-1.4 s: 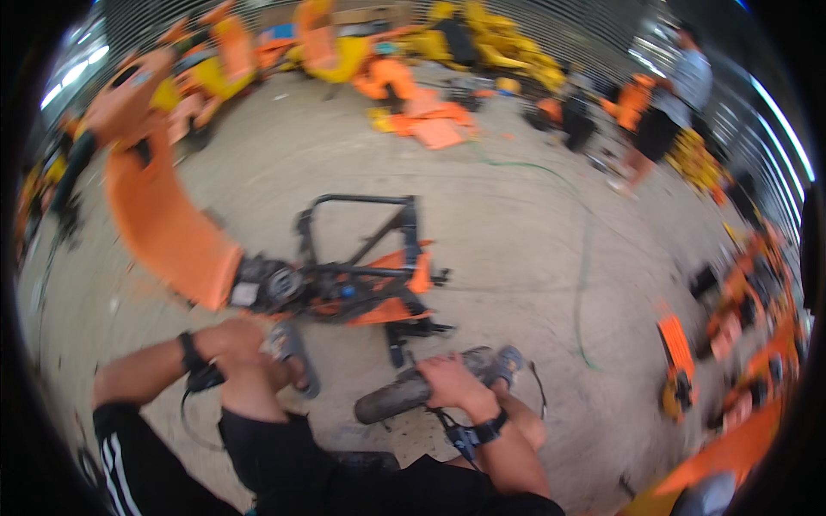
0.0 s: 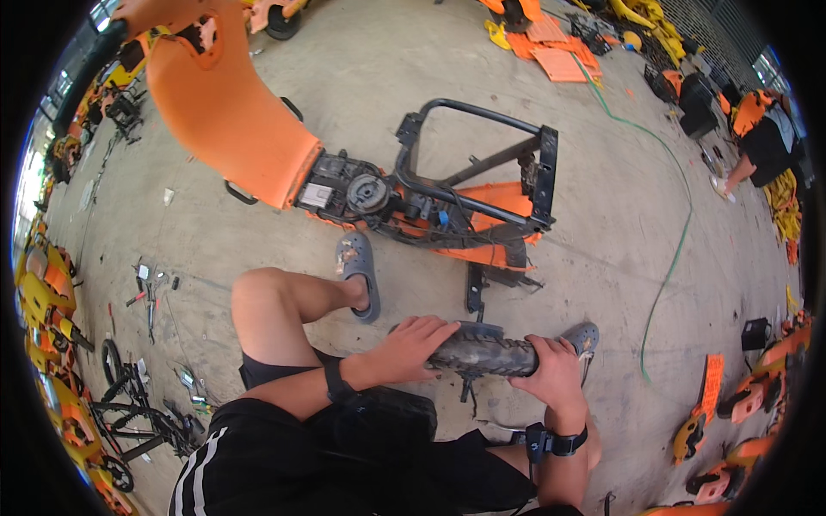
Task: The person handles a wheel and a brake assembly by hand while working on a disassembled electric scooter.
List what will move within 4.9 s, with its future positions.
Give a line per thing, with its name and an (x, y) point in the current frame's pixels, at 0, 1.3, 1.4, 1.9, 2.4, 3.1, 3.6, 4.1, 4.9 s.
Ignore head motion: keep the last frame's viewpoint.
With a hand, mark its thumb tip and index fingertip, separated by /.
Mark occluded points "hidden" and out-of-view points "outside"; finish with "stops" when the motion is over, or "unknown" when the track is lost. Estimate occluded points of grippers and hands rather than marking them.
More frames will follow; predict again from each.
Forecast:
black scooter wheel with hub motor: (478, 356) (460, 343) (467, 346) (473, 349) (428, 356) (410, 334) (402, 325) (387, 320) (381, 314)
left hand: (437, 372)/(458, 326) (412, 332)/(425, 296) (421, 338)/(435, 299) (430, 335)/(440, 296) (383, 347)/(403, 323) (345, 331)/(363, 300) (363, 336)/(380, 288) (329, 247)/(339, 245) (386, 344)/(396, 295)
right hand: (517, 378)/(531, 341) (504, 376)/(520, 339) (514, 379)/(531, 343) (520, 387)/(539, 351) (453, 398)/(463, 369) (437, 366)/(436, 325) (434, 353)/(430, 311) (434, 348)/(427, 312) (416, 346)/(412, 296)

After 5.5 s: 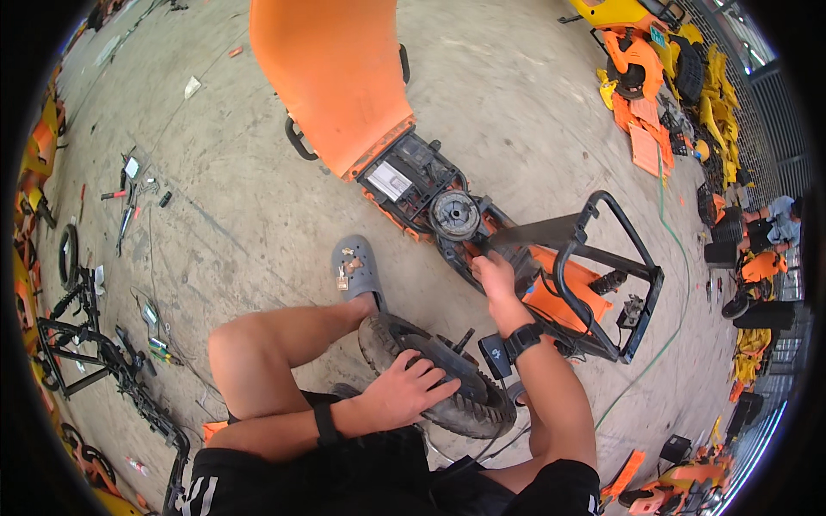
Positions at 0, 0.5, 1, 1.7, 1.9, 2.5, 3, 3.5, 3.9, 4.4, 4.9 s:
black scooter wheel with hub motor: (439, 374) (436, 360) (433, 362) (449, 362) (447, 362) (450, 366) (442, 378) (446, 390) (446, 397) (429, 408) (446, 388)
round metal drum brake assembly: (454, 214) (454, 214) (455, 215) (451, 215) (444, 216) (441, 208) (434, 214) (494, 308) (526, 374) stops
left hand: (418, 416)/(458, 381) (423, 407)/(461, 367) (433, 405)/(462, 366) (426, 396)/(464, 360) (421, 388)/(456, 355) (424, 395)/(453, 363) (416, 405)/(444, 377) (411, 411)/(440, 390) (429, 402)/(458, 386) (413, 421)/(447, 413) (438, 398)/(469, 373)
right hand: (475, 257)/(480, 253) (444, 247)/(488, 217) (443, 255)/(487, 225) (472, 232)/(490, 221) (469, 231)/(481, 226) (455, 219)/(465, 222) (452, 212)/(463, 209) (530, 301)/(528, 290) (569, 367)/(570, 348) (575, 353)/(572, 343) (572, 349)/(573, 338)

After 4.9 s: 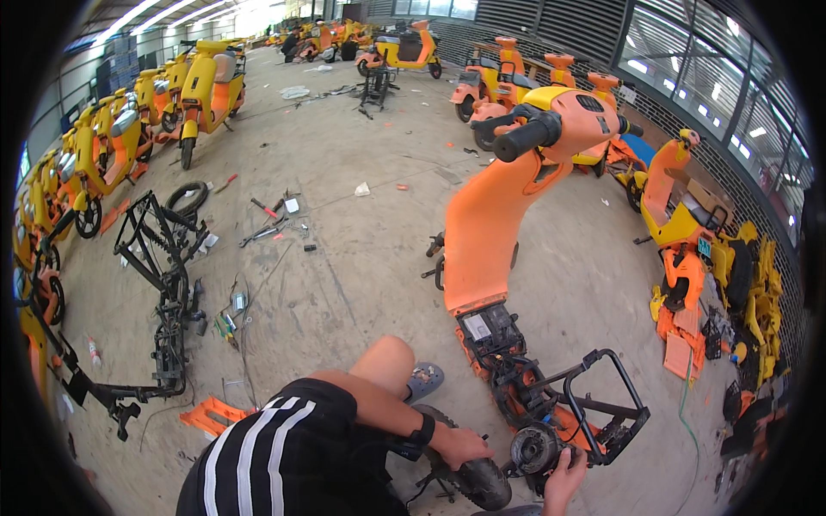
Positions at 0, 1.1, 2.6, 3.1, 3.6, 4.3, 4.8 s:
round metal drum brake assembly: (534, 450) (546, 432) (517, 443) (506, 435) (489, 430) (480, 438) (478, 446)
left hand: (452, 467)/(484, 457) (441, 462)/(473, 458) (439, 464)/(470, 461) (432, 471)/(459, 468) (439, 471)/(463, 469) (439, 471)/(465, 468) (451, 471)/(473, 467)
right hand: (569, 451)/(571, 447) (573, 445)/(581, 437) (537, 445)/(542, 440) (516, 435)/(526, 428) (499, 430)/(507, 424) (482, 444)/(490, 437) (502, 444)/(503, 441)

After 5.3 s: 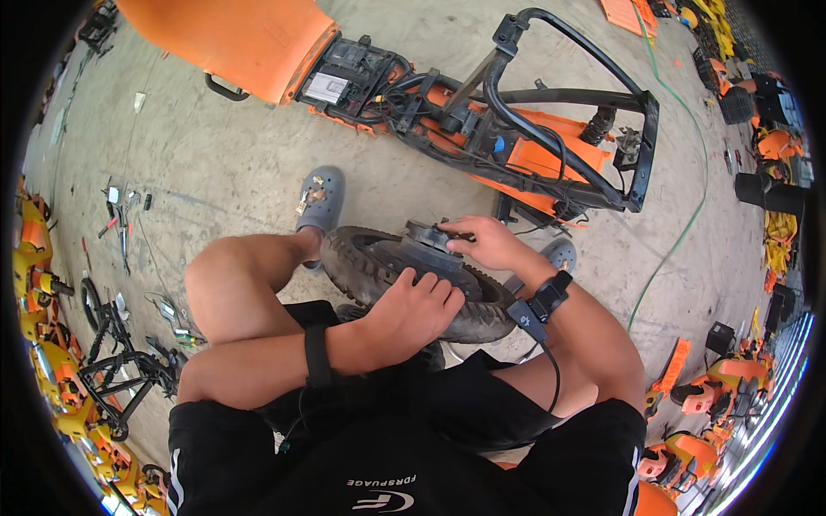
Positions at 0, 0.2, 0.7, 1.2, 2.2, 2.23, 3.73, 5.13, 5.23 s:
black scooter wheel with hub motor: (418, 284) (418, 281) (417, 277) (416, 279) (431, 272) (431, 273) (420, 262) (411, 268) (411, 266)
round metal drum brake assembly: (432, 237) (431, 237) (430, 237) (426, 241) (435, 233) (436, 233) (415, 215) (410, 216) (408, 217)
left hand: (428, 317)/(445, 300) (428, 320)/(446, 301) (432, 320)/(449, 297) (437, 323)/(452, 300) (409, 307)/(448, 271) (409, 307)/(449, 271) (387, 276)/(400, 237) (391, 287)/(398, 246) (396, 291)/(396, 250)
right hand: (451, 246)/(442, 229) (458, 253)/(445, 234) (452, 254)/(434, 229) (440, 256)/(423, 235) (460, 231)/(456, 229) (461, 232)/(456, 229) (446, 223)/(432, 210) (470, 221)/(459, 208) (471, 219)/(459, 207)

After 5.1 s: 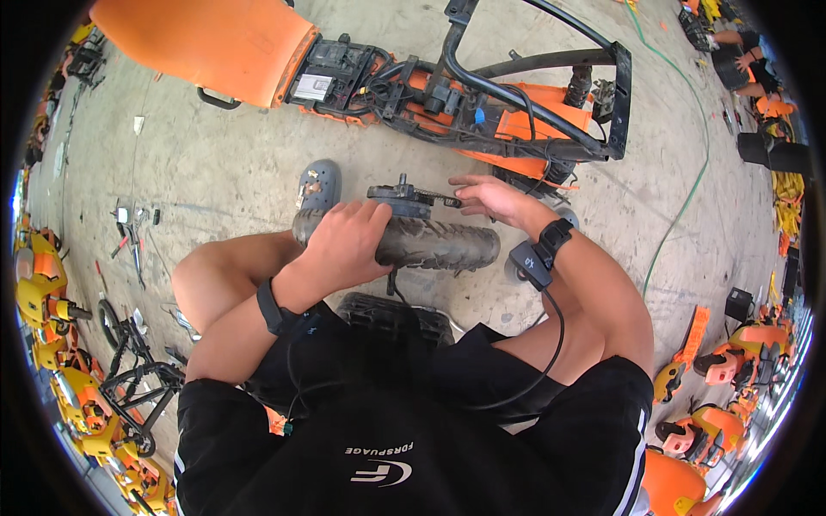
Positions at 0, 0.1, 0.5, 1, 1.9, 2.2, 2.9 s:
black scooter wheel with hub motor: (400, 240) (400, 238) (404, 236) (416, 255) (407, 242) (407, 235) (459, 237)
round metal drum brake assembly: (401, 196) (400, 197) (397, 198) (399, 214) (378, 214) (373, 218) hidden
left hand: (384, 261)/(384, 219) (388, 265)/(383, 223) (409, 274)/(386, 230) (413, 306)/(399, 261) (444, 283)/(410, 242) (452, 242)/(432, 214) (383, 219)/(380, 236)
right hand: (459, 193)/(449, 184) (460, 192)/(450, 183) (450, 197)/(440, 189) (448, 218)/(441, 208) (492, 238)/(490, 232) (463, 238)/(464, 223) (484, 239)/(498, 204)

